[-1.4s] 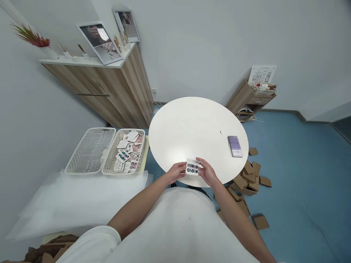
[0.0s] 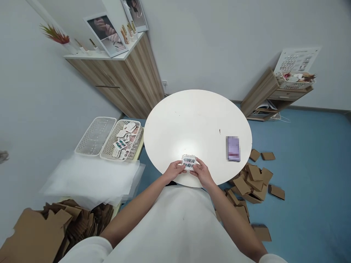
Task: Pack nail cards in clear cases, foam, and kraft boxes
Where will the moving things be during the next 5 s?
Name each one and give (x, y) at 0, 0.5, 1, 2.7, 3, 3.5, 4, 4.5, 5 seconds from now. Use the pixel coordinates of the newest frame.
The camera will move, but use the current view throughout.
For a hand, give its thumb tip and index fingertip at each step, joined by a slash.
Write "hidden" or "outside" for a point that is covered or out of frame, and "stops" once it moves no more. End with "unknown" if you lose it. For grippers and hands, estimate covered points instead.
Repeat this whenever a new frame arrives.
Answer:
clear plastic nail case: (189, 162) (186, 159) (169, 151) (151, 135) stops
white card of dark press-on nails: (189, 163) (186, 160) (169, 152) (151, 135) stops
left hand: (186, 165)/(186, 163) (183, 163)/(184, 161) (165, 157)/(165, 150) (149, 141)/(145, 136) (148, 146)/(144, 141) (128, 174)/(127, 172) (107, 180)/(107, 179) (111, 179)/(113, 179) (106, 178)/(111, 177)
right hand: (194, 165)/(195, 157) (190, 162)/(192, 156) (172, 153)/(176, 150) (151, 141)/(158, 134) (153, 146)/(161, 137) (146, 165)/(144, 161) (121, 181)/(116, 176) (117, 174)/(114, 166) (117, 184)/(105, 181)

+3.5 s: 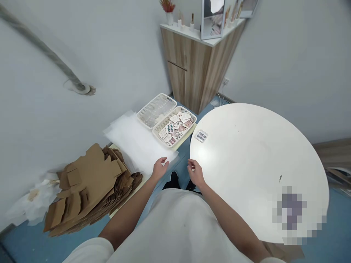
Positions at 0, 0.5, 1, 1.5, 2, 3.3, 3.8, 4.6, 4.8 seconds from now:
white foam wrapping sheet: hidden (136, 144) (137, 144) (137, 144) (138, 144) (143, 145) (143, 146) (146, 147) (157, 145)
left hand: (169, 161)/(168, 158) (151, 155)/(150, 153) (152, 155)/(152, 154) (149, 151)/(152, 152) (145, 153)/(148, 154) (154, 155)/(154, 155) (150, 155)/(151, 157) (145, 154)/(142, 153) (147, 154)/(140, 152)
right hand: (190, 167)/(188, 160) (160, 163)/(157, 156) (158, 154)/(158, 144) (154, 161)/(146, 152) (149, 150)/(148, 146) (158, 159)/(156, 153) (153, 159)/(152, 152) (145, 149)/(143, 147) (155, 146)/(152, 144)

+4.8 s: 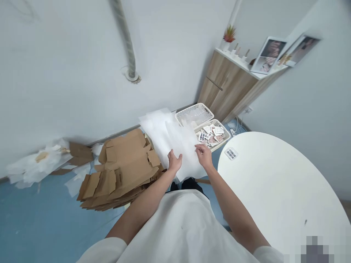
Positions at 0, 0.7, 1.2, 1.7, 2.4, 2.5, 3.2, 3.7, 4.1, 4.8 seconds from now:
clear plastic nail case: (231, 154) (231, 154) (231, 154) (231, 154) (231, 154) (231, 154) (233, 158) (257, 202) (259, 223) (255, 220)
white card of dark press-on nails: (231, 154) (231, 154) (231, 154) (231, 154) (231, 154) (231, 154) (233, 158) (257, 203) (258, 223) (255, 220)
white foam wrapping sheet: (184, 148) (233, 188) (236, 194) (232, 192) (232, 200) (232, 195) (232, 195) (232, 195) (232, 195) (239, 197)
left hand: (181, 155)/(173, 150) (234, 186)/(233, 174) (245, 199)/(246, 188) (246, 210)/(250, 203) (245, 196)/(248, 188) (239, 182)/(241, 172) (229, 157)/(228, 154) (250, 199)/(252, 198) (252, 221)/(254, 218) (244, 229)/(254, 224)
right hand: (198, 149)/(194, 147) (266, 214)/(271, 209) (265, 232)/(276, 226) (262, 232)/(266, 222) (263, 216)/(269, 209) (256, 203)/(262, 196) (233, 163)/(236, 161) (260, 216)/(260, 207) (260, 239)/(260, 229) (253, 233)/(255, 224)

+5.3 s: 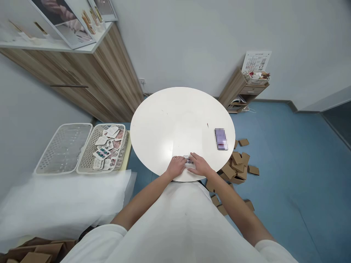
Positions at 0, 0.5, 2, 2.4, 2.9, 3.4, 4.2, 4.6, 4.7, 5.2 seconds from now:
white foam wrapping sheet: (187, 148) (186, 146) (181, 149) (181, 155) (181, 154) (179, 154) (179, 155) (181, 154) stops
left hand: (184, 166)/(188, 162) (186, 157)/(187, 155) (188, 160)/(189, 150) (185, 171)/(186, 162) (183, 170)/(184, 160) (174, 158)/(173, 159) (180, 161)/(184, 151) (179, 161)/(184, 154) (179, 162)/(184, 155) (177, 171)/(184, 163)
right hand: (189, 170)/(188, 159) (194, 156)/(190, 152) (193, 156)/(191, 145) (191, 170)/(186, 162) (191, 166)/(187, 162) (189, 158)/(189, 155) (188, 154)/(189, 149) (191, 157)/(198, 149) (191, 157)/(197, 151) (194, 161)/(195, 163)

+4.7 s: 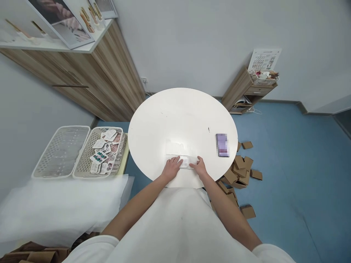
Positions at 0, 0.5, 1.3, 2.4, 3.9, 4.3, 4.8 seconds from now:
white foam wrapping sheet: (182, 158) (181, 164) (176, 165) (172, 164) (177, 161) (176, 162) (178, 169)
left hand: (177, 169)/(183, 162) (175, 179)/(182, 170) (175, 183)/(181, 171) unknown
right hand: (190, 164)/(197, 157) (193, 169)/(194, 171) (185, 173)/(184, 165) (179, 176)/(179, 165) (181, 170)/(181, 164) (179, 180)/(177, 164) (181, 181)/(181, 177)

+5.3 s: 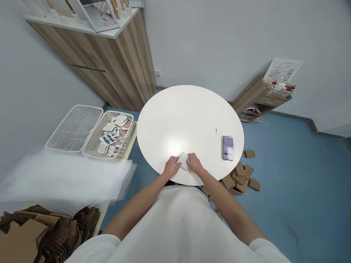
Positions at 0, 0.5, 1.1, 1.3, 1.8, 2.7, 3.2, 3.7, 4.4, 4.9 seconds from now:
white foam wrapping sheet: (183, 161) (183, 160) (176, 154) (164, 146) (146, 131) stops
flat kraft box blank: (19, 243) (19, 243) (19, 243) (19, 243) (19, 243) (19, 243) (19, 243) (19, 243) outside outside
left hand: (180, 164)/(181, 160) (179, 164)/(174, 158) (171, 159)/(170, 156) (158, 150)/(157, 148) (141, 137)/(140, 132) (142, 140)/(138, 132) (143, 159)/(142, 154) (99, 203)/(98, 195) outside outside
right hand: (189, 159)/(188, 157) (187, 169)/(187, 162) (180, 164)/(180, 155) (165, 156)/(167, 147) (145, 139)/(150, 131) (143, 141)/(151, 131) (154, 158)/(158, 148) (115, 190)/(114, 186) (34, 246)/(22, 235) outside

